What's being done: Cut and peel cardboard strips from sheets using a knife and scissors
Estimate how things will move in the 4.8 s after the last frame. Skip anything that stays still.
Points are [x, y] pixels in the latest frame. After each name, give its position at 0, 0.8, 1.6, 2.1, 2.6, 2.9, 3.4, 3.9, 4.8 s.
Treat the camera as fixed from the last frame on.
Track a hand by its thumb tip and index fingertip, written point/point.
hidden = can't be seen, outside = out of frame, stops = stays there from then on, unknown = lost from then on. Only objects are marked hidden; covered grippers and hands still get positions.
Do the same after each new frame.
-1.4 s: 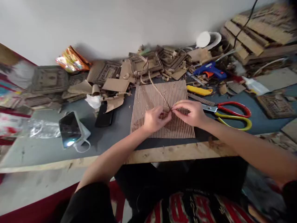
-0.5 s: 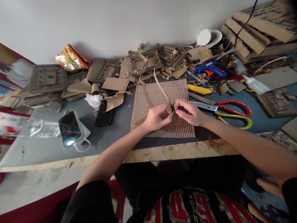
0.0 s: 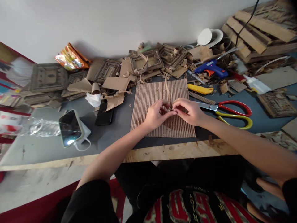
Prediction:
thin cardboard strip: [169, 98] [166, 99] [166, 90] [167, 97] [169, 95] [169, 95] [171, 95] [171, 96] [173, 102]
left hand: [176, 113]/[168, 109] [176, 116]/[170, 117] [175, 114]/[171, 112] [175, 112]/[170, 110] [175, 114]/[170, 113] [175, 114]/[170, 113] [175, 114]/[171, 114] [175, 115]/[169, 115] [177, 118]/[171, 113]
right hand: [175, 110]/[174, 111] [179, 111]/[180, 114] [176, 110]/[175, 109] [175, 110]/[175, 110] [177, 113]/[178, 115] [178, 112]/[179, 114] [177, 113]/[182, 115] [179, 113]/[183, 115] [175, 115]/[175, 116]

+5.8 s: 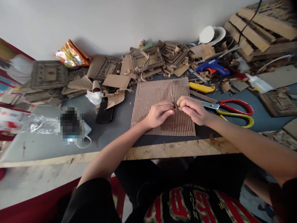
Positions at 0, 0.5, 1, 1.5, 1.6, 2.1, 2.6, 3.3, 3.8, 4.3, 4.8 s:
thin cardboard strip: [174, 102] [177, 104] [176, 102] [174, 100] [172, 104] [166, 101] [170, 103] [172, 105] [164, 95] [165, 95] [163, 93]
left hand: [174, 112]/[173, 116] [170, 110]/[171, 115] [171, 107]/[172, 103] [173, 109]/[171, 109] [174, 110]/[170, 110] [176, 114]/[172, 113] [172, 110]/[170, 109] [171, 109]/[171, 109] [163, 100]/[162, 102] [163, 100]/[163, 100] [161, 98]/[161, 100]
right hand: [184, 108]/[186, 113] [188, 106]/[192, 113] [176, 112]/[177, 111] [175, 109]/[177, 110] [175, 108]/[177, 110] [176, 109]/[179, 111] [175, 110]/[175, 104] [177, 107]/[176, 106] [195, 98]/[199, 95] [197, 95]/[203, 94] [198, 94]/[203, 90]

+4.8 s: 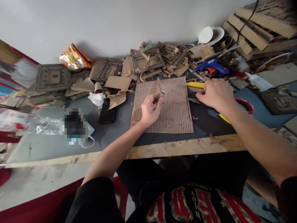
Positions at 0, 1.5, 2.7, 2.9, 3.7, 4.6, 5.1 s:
thin cardboard strip: [163, 93] [163, 92] [166, 92] [166, 92] [166, 96] [168, 99] [177, 95]
yellow utility knife: [198, 85] [184, 100] [184, 102] [183, 103] [187, 93] [186, 93] [185, 93]
left hand: [161, 98]/[162, 99] [162, 98]/[164, 98] [164, 100]/[166, 101] [164, 100]/[166, 102] [166, 103]/[167, 104] [173, 111]/[172, 111] [172, 110]/[172, 109]
right hand: [198, 93]/[202, 90] [181, 103]/[184, 98] [179, 106]/[182, 103] [178, 107]/[181, 103] [186, 93]/[187, 86] [178, 105]/[179, 106] [181, 106]/[181, 107]

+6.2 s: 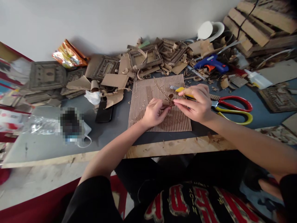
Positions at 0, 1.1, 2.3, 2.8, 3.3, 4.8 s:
thin cardboard strip: [168, 97] [167, 99] [164, 90] [158, 87] [161, 87] [168, 104]
yellow utility knife: [185, 91] [184, 91] [184, 92] [191, 90] [181, 99] [186, 94]
left hand: [170, 107]/[168, 107] [169, 107]/[169, 110] [161, 99]/[162, 99] [156, 93]/[157, 97] [157, 96]/[160, 98] [167, 106]/[165, 108]
right hand: [176, 103]/[174, 102] [176, 105]/[175, 105] [183, 96]/[183, 86] [187, 92]/[185, 86] [177, 102]/[176, 91] [176, 103]/[175, 91]

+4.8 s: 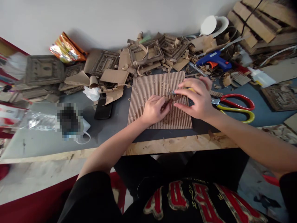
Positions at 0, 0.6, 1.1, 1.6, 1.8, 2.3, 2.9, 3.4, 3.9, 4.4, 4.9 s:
thin cardboard strip: [169, 101] [171, 102] [169, 103] [174, 91] [183, 72] [180, 92] [169, 96] [161, 95] [162, 96] [164, 91] [164, 91]
left hand: [168, 103]/[166, 105] [173, 106]/[170, 101] [172, 106]/[170, 105] [163, 97]/[163, 105] [163, 97]/[166, 101] [154, 96]/[155, 103] [181, 115]/[172, 109] [175, 106]/[170, 108] [177, 112]/[169, 106] [177, 111]/[171, 105] [173, 108]/[172, 107]
right hand: [177, 101]/[176, 87] [176, 104]/[174, 103] [176, 104]/[175, 103] [181, 95]/[184, 77] [190, 87]/[192, 69] [196, 92]/[188, 86] [176, 104]/[169, 98] [176, 107]/[169, 91] [178, 113]/[167, 96] [177, 109]/[168, 95] [176, 108]/[166, 98]

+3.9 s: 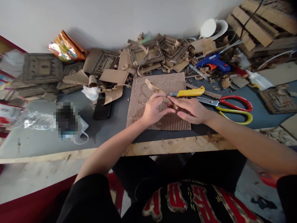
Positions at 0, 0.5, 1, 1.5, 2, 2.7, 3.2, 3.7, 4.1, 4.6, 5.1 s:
thin cardboard strip: [162, 97] [164, 92] [164, 92] [164, 92] [163, 92] [155, 92] [135, 109] [168, 96] [175, 107] [181, 120] [180, 123]
left hand: [176, 113]/[169, 107] [176, 112]/[171, 106] [173, 108]/[172, 108] [174, 110]/[172, 109] [174, 110]/[172, 109] [162, 103]/[166, 98] [169, 108]/[162, 108] [169, 101]/[171, 96] [176, 103]/[173, 103] [173, 100]/[170, 102] [173, 99]/[172, 107]
right hand: [177, 114]/[167, 97] [177, 110]/[168, 96] [176, 109]/[166, 99] [177, 111]/[166, 101] [176, 112]/[167, 102] [179, 100]/[172, 98] [177, 106]/[174, 97] [175, 108]/[172, 90] [178, 106]/[171, 102] [178, 100]/[170, 96] [173, 107]/[167, 106]

